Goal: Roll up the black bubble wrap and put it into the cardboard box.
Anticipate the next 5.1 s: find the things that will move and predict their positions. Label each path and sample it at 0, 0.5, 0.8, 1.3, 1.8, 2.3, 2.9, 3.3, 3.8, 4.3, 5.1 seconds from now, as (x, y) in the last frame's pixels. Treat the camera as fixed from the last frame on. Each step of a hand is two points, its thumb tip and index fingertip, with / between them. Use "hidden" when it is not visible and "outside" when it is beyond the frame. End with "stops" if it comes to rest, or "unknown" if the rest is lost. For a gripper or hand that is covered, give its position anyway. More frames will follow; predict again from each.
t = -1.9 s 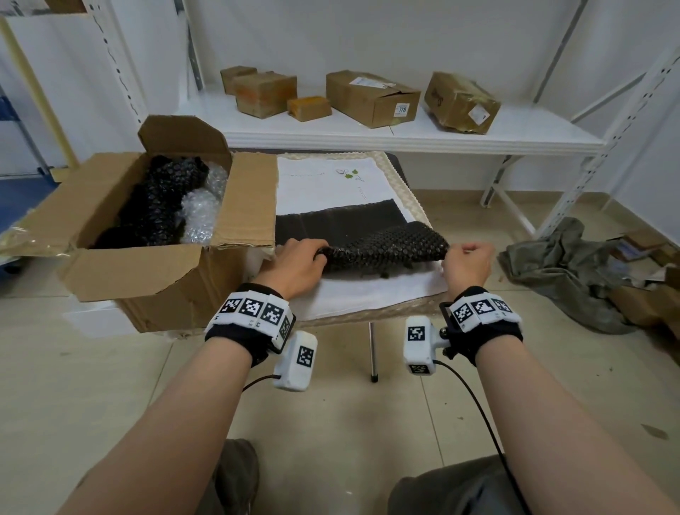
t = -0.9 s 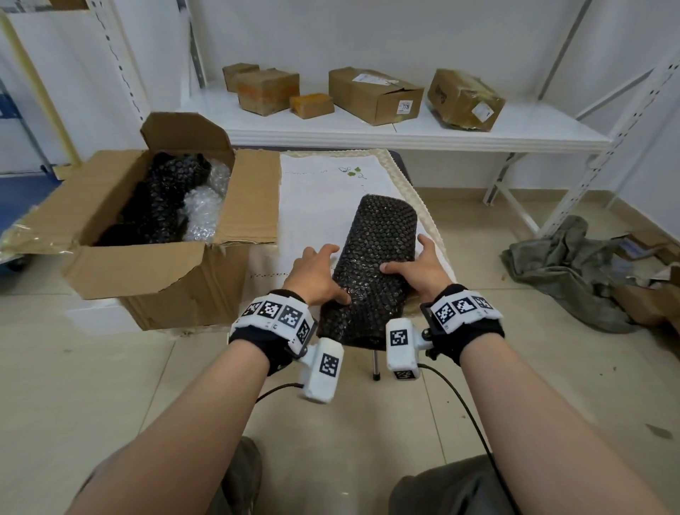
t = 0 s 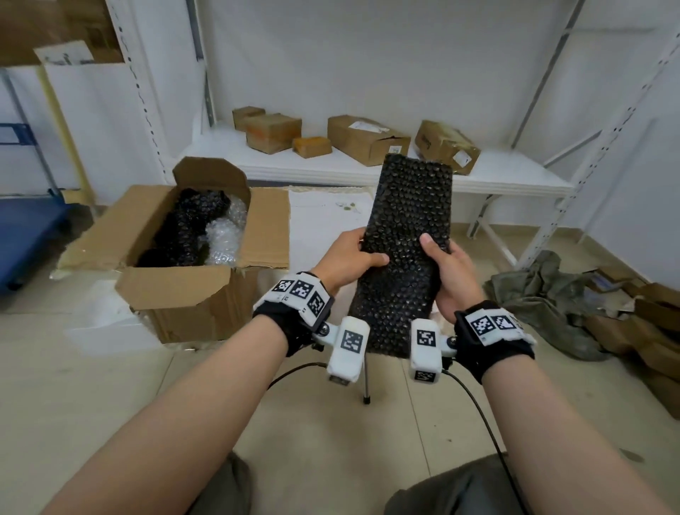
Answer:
black bubble wrap sheet: (403, 255) (300, 92) (217, 119) (195, 184) (185, 197) (204, 200) (205, 211) (199, 210) (201, 197) (203, 208) (191, 230)
left hand: (386, 257)/(387, 239) (267, 114)/(269, 89) (185, 161)/(192, 133) (174, 227)/(175, 193) (189, 187)/(186, 182) (192, 180)/(192, 174) (197, 184)/(168, 155) (188, 172)/(188, 123) (175, 147)/(177, 145) (178, 153)/(171, 138) (185, 187)/(195, 193)
right hand: (420, 238)/(416, 232) (298, 176)/(305, 150) (225, 178)/(235, 163) (211, 236)/(229, 208) (217, 252)/(229, 224) (195, 240)/(227, 189) (218, 224)/(213, 176) (216, 220)/(211, 174) (228, 155)/(248, 161) (232, 165)/(255, 130) (202, 213)/(215, 162)

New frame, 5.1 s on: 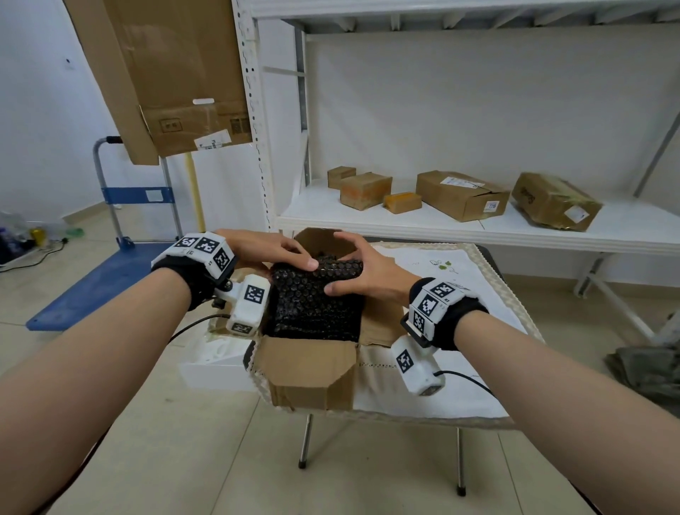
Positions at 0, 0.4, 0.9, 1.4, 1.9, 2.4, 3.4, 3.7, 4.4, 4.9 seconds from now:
black bubble wrap sheet: (313, 302) (316, 289) (314, 298) (314, 308) (317, 308) (349, 280) (430, 320) (432, 319) (437, 313) (434, 300)
cardboard box with flaps: (312, 342) (312, 342) (312, 342) (312, 342) (312, 342) (336, 317) (443, 368) stops
left hand: (319, 267)/(316, 264) (318, 246)/(300, 253) (307, 261)/(318, 243) (299, 303)/(311, 274) (302, 316)/(302, 285) (330, 294)/(331, 249) (406, 351)/(427, 291) (400, 339)/(427, 292) (402, 352)/(429, 294) (390, 324)/(424, 296)
right hand: (325, 287)/(336, 236) (339, 253)/(347, 229) (323, 291)/(331, 250) (328, 316)/(329, 268) (326, 304)/(340, 260) (378, 267)/(405, 238) (444, 353)/(447, 332) (443, 363)/(445, 358) (440, 358)/(430, 355) (410, 356)/(399, 362)

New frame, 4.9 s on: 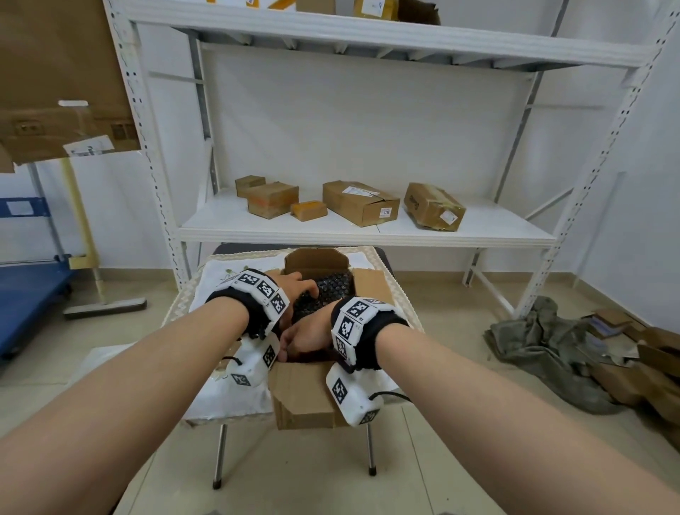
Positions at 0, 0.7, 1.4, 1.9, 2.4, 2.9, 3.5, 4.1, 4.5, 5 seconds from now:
black bubble wrap sheet: (317, 297) (315, 316) (314, 321) (321, 321) (327, 322) (309, 329) (310, 310) (307, 320) (305, 314) (305, 314)
cardboard box with flaps: (317, 359) (317, 359) (320, 354) (318, 350) (320, 350) (320, 351) (317, 350) (315, 349) (318, 341) (321, 344)
left hand: (279, 324)/(312, 295) (294, 350)/(316, 296) (298, 351)/(315, 296) (305, 342)/(314, 283) (316, 343)/(313, 295) (306, 351)/(311, 297) (286, 328)/(310, 291) (316, 282)/(307, 287) (317, 317)/(309, 280) (304, 345)/(308, 275)
right hand: (290, 350)/(284, 358) (324, 323)/(329, 328) (340, 274)/(335, 260) (340, 301)/(331, 277) (334, 307)/(323, 279) (335, 329)/(332, 313) (291, 340)/(300, 357) (327, 390)/(302, 340) (321, 330)/(326, 304) (385, 290)/(396, 279)

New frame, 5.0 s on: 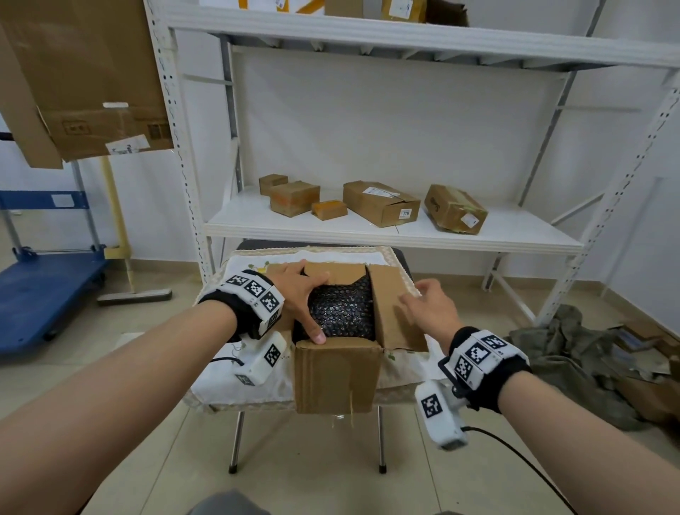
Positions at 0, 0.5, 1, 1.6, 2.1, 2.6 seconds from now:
left hand: (322, 340)/(327, 273) (321, 344)/(324, 269) (308, 315)/(274, 255) (322, 317)/(321, 279) (319, 319)/(300, 302) (328, 312)/(298, 308)
right hand: (402, 290)/(413, 280) (346, 307)/(352, 264) (341, 318)/(348, 278) (347, 314)/(351, 282) (353, 314)/(375, 279) (352, 307)/(373, 284)

